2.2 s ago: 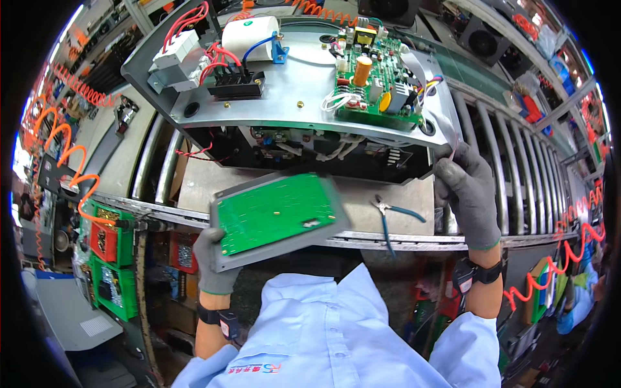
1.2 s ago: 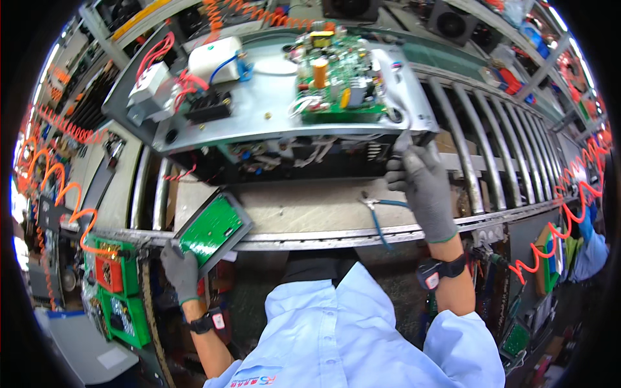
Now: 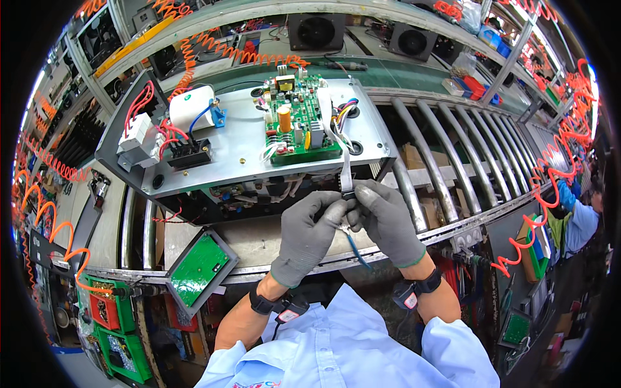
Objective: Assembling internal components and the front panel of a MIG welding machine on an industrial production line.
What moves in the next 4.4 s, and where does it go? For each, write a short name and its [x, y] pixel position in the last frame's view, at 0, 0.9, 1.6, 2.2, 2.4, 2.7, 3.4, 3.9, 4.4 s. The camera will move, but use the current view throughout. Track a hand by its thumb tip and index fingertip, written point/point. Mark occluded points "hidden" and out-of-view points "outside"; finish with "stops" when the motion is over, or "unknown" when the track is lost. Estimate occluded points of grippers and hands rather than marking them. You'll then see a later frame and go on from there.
grey ribbon cable with black connector: [344, 150] [348, 149] [347, 149] [349, 151] [351, 148] [359, 145] [357, 150] [347, 151] [338, 153]
small black connector clip: hidden hidden hidden hidden hidden hidden [268, 240] [338, 193] [349, 195]
left hand: [341, 206]/[342, 198] [349, 202]/[346, 189] [317, 211]/[307, 185] [263, 245]/[259, 235] [264, 244]/[259, 235] [261, 245]/[257, 235] [267, 244]/[264, 240] [328, 202]/[327, 192] [342, 204]/[344, 196]
right hand: [362, 190]/[345, 189] [358, 204]/[359, 188] [355, 201]/[354, 186] [359, 195]/[354, 183] [363, 194]/[355, 181] [362, 195]/[361, 180] [364, 195]/[362, 181] [355, 200]/[362, 172] [352, 205]/[362, 173]

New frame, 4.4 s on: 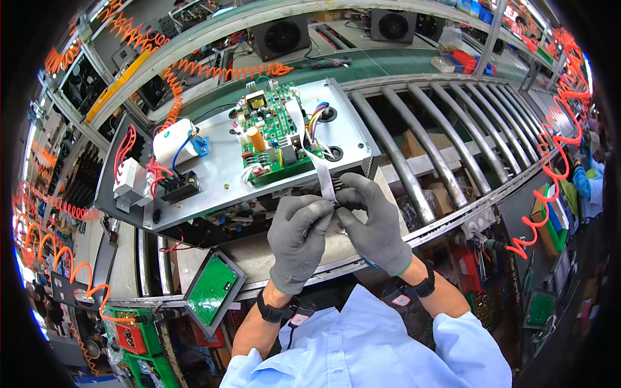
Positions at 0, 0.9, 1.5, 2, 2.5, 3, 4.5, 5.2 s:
grey ribbon cable with black connector: [317, 162] [314, 165] [323, 163] [327, 159] [328, 160] [334, 161] [329, 158] [318, 156]
small black connector clip: [335, 204] [331, 209] [331, 209] [332, 207] [333, 205] hidden hidden [317, 202]
left hand: [329, 213]/[328, 206] [324, 213]/[324, 203] [325, 219]/[324, 207] [325, 213]/[321, 206] [328, 212]/[321, 205] [329, 220]/[325, 210] [325, 223]/[324, 212] [304, 206]/[309, 203]
right hand: [342, 212]/[345, 179] [338, 216]/[335, 196] [339, 219]/[335, 201] [341, 218]/[330, 203] [342, 209]/[334, 190] [342, 209]/[334, 218] [344, 205]/[325, 217] [339, 187]/[324, 211]

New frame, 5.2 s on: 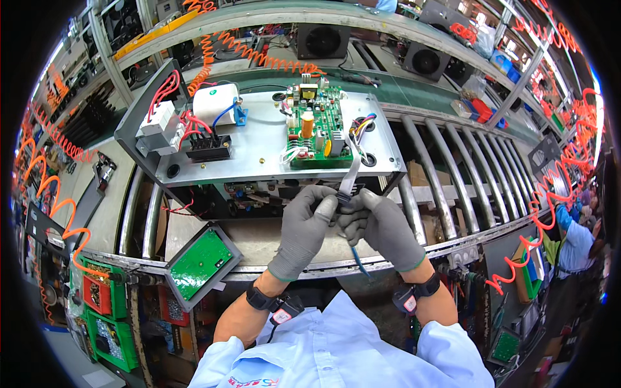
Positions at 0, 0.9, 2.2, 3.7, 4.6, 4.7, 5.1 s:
grey ribbon cable with black connector: [356, 157] [360, 159] [362, 165] [366, 166] [348, 159] stops
small black connector clip: [343, 198] [350, 198] [347, 209] [355, 204] [354, 213] stops
left hand: [333, 198]/[335, 197] [346, 206]/[339, 199] [344, 215]/[340, 207] [341, 210]/[340, 204] [325, 200]/[334, 195] stops
right hand: [367, 189]/[347, 208] [359, 206]/[359, 192] [356, 211]/[356, 201] [366, 200]/[359, 200] [360, 213]/[359, 206] stops

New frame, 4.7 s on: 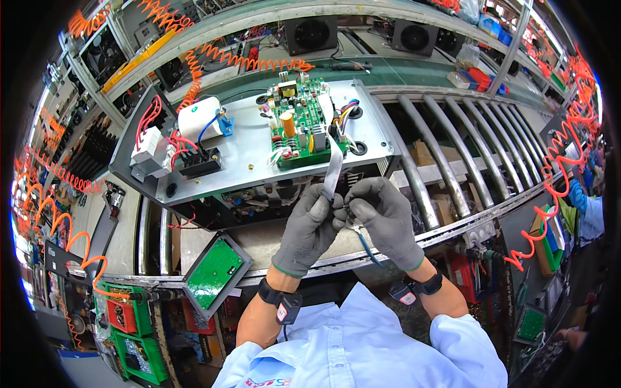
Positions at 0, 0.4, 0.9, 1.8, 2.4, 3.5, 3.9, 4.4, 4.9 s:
grey ribbon cable with black connector: [336, 151] [339, 152] [353, 157] [354, 157] [354, 157] [350, 159] stops
left hand: [318, 197]/[328, 189] [321, 198]/[329, 189] [331, 201]/[334, 194] [333, 204]/[334, 197] [334, 206]/[336, 199] [337, 213]/[335, 205] [337, 214]/[336, 207] [335, 213]/[336, 206] [338, 218]/[338, 210]
right hand: [356, 204]/[354, 197] [359, 205]/[353, 196] [355, 202]/[354, 191] [356, 204]/[352, 192] [357, 205]/[352, 194] [351, 212]/[348, 198] [350, 213]/[349, 202] [350, 215]/[346, 204] [348, 220]/[350, 209]

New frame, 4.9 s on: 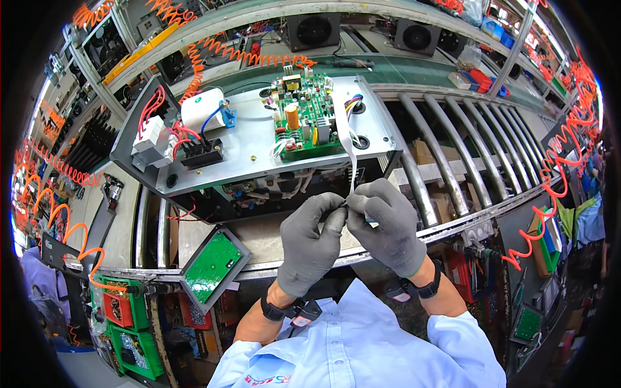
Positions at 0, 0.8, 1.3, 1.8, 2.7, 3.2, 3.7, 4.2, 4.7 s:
small black connector clip: [344, 204] [347, 206] [343, 203] [333, 194] [345, 203] [348, 205] [341, 191] stops
left hand: [340, 210]/[340, 202] [342, 214]/[342, 205] [339, 209]/[338, 201] [327, 202]/[332, 191] [341, 210]/[340, 203] [342, 211]/[341, 205] [331, 197]/[335, 189] [346, 198]/[350, 201] [330, 186]/[339, 198]
right hand: [350, 213]/[353, 201] [355, 210]/[356, 200] [351, 213]/[350, 202] [344, 204]/[344, 193] [352, 208]/[351, 198] [354, 212]/[352, 203] [365, 188]/[350, 213] [362, 194]/[366, 223] [356, 180]/[344, 209]

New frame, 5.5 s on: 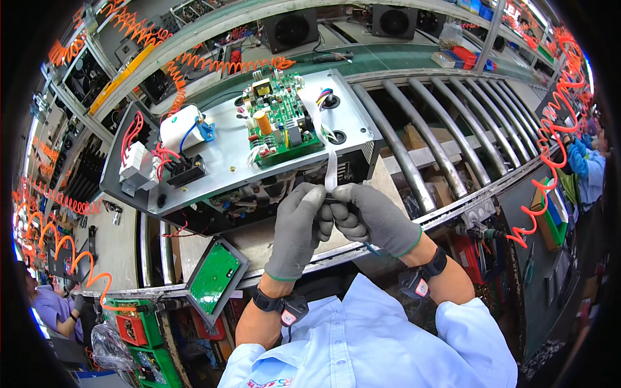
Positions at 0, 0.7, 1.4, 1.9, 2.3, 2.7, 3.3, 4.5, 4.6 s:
grey ribbon cable with black connector: [331, 151] [328, 148] [311, 145] [314, 145] [323, 146] [326, 144] [313, 138] [316, 144] [316, 144]
left hand: [319, 189]/[328, 199] [328, 191]/[331, 195] [318, 190]/[327, 195] [322, 198]/[324, 192] [326, 194]/[333, 197] [329, 195]/[337, 196] [307, 182]/[322, 189] [294, 179]/[321, 197] [297, 179]/[322, 198]
right hand: [339, 189]/[337, 215] [345, 183]/[349, 213] [329, 193]/[328, 208] [333, 201]/[338, 205] [337, 201]/[347, 196] [332, 203]/[340, 209] [337, 167]/[330, 199] [337, 175]/[345, 210] [337, 176]/[345, 211]

